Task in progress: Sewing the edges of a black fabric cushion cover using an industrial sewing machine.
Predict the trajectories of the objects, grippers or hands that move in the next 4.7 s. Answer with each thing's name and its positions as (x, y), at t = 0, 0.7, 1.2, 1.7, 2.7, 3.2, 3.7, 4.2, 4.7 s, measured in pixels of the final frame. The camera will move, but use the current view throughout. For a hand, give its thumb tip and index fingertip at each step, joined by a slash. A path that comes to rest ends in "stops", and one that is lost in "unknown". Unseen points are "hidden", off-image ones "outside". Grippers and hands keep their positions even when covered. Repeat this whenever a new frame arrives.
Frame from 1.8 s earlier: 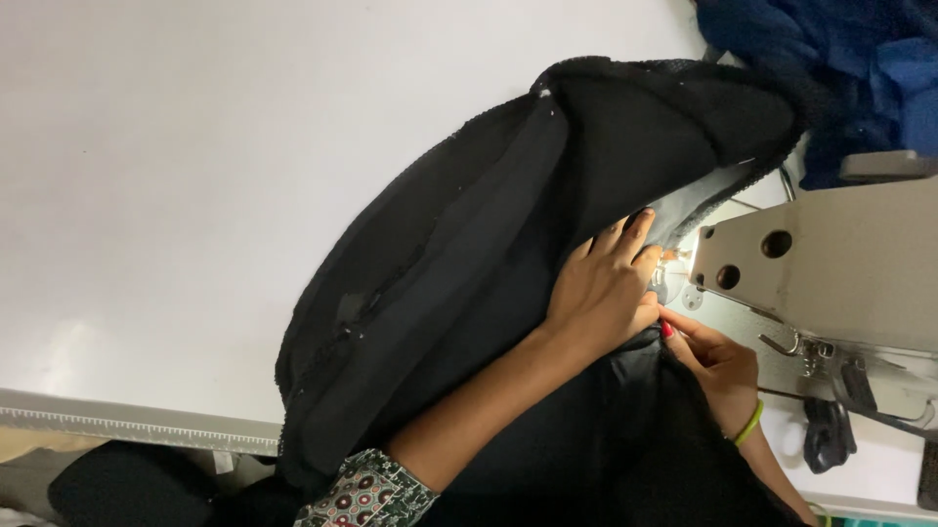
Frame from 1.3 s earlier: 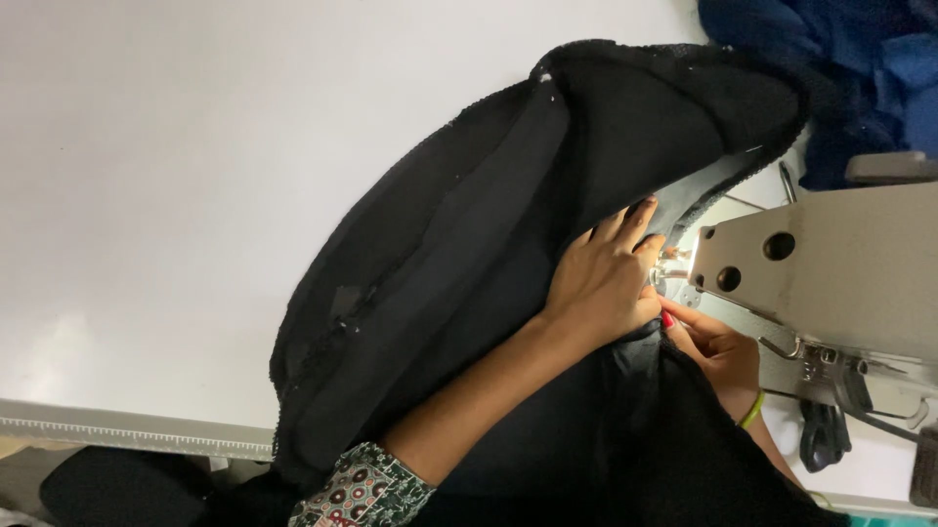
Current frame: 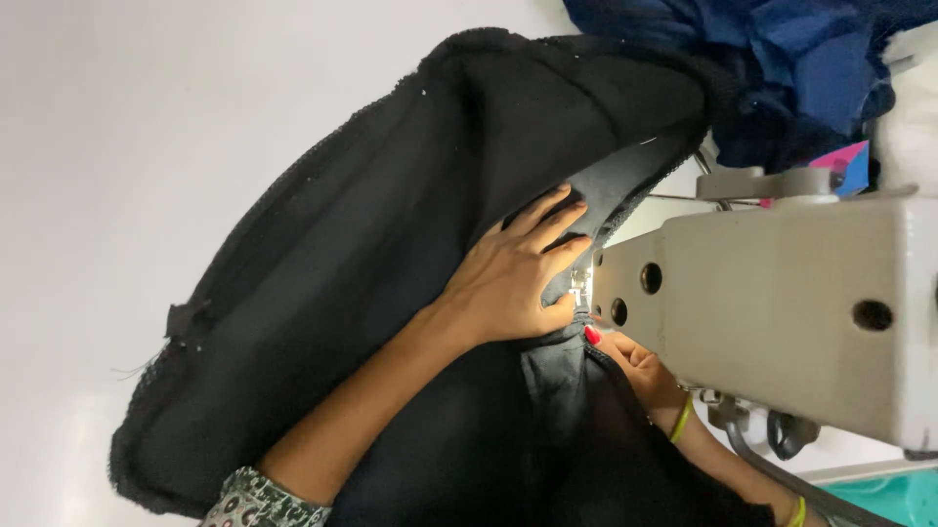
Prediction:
black fabric cushion cover: (418, 278) (441, 352) (467, 354) (541, 323) (497, 221) (452, 230) (460, 238) (486, 250) (498, 249)
left hand: (563, 295)/(579, 242) (462, 506)/(463, 422) (619, 344)/(581, 286) outside (587, 360)/(593, 343) (606, 366)/(609, 347) (613, 380)/(629, 352) (614, 381)/(637, 344) (619, 374)/(636, 337)
right hand: (600, 340)/(584, 351) (604, 342)/(586, 314) (590, 338)/(593, 325) (654, 355)/(622, 330) (629, 390)/(607, 362) (601, 403)/(589, 382) (616, 405)/(602, 395) (685, 446)/(654, 417) (717, 440)/(685, 400)

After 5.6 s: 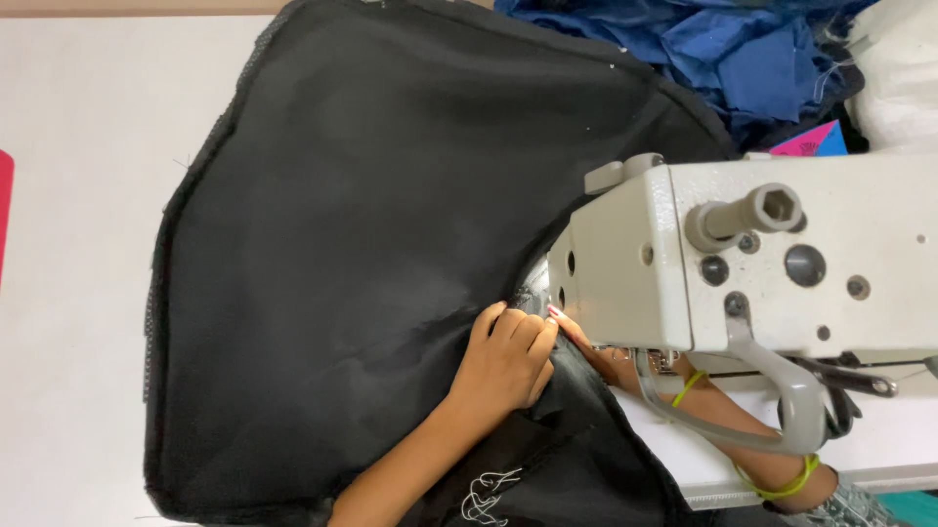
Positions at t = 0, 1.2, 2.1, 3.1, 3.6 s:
black fabric cushion cover: (410, 263) (403, 274) (421, 259) (412, 277) (366, 244)
left hand: (548, 355)/(552, 321) (542, 355)/(537, 309) (559, 342)/(554, 296) (565, 353)/(564, 343) (515, 300)/(514, 296)
right hand: (603, 351)/(588, 319) (594, 368)/(557, 335) (603, 350)/(570, 321) (583, 427)/(564, 420) (568, 467)/(556, 465)

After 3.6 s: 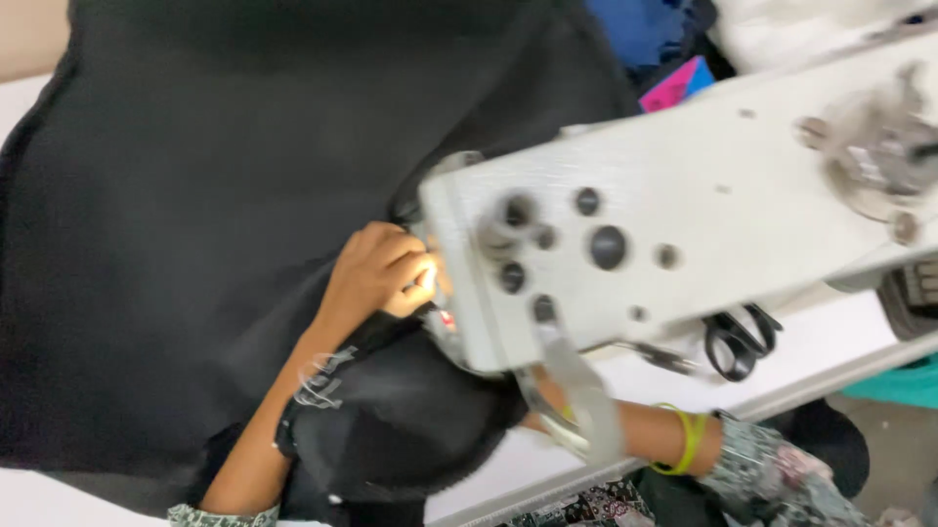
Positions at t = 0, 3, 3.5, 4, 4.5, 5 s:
black fabric cushion cover: (271, 234) outside (78, 429) (181, 442) (232, 477) (218, 504)
black-handled scissors: (736, 335) (409, 485) (604, 416) (643, 379) (721, 304) (721, 304)
left hand: (427, 274)/(423, 270) (108, 403)/(128, 404) (142, 409)/(68, 383) (302, 468)/(284, 430) outside outside/(285, 524)
right hand: (518, 428)/(506, 428) (445, 471)/(433, 455) (629, 447)/(619, 425) unknown

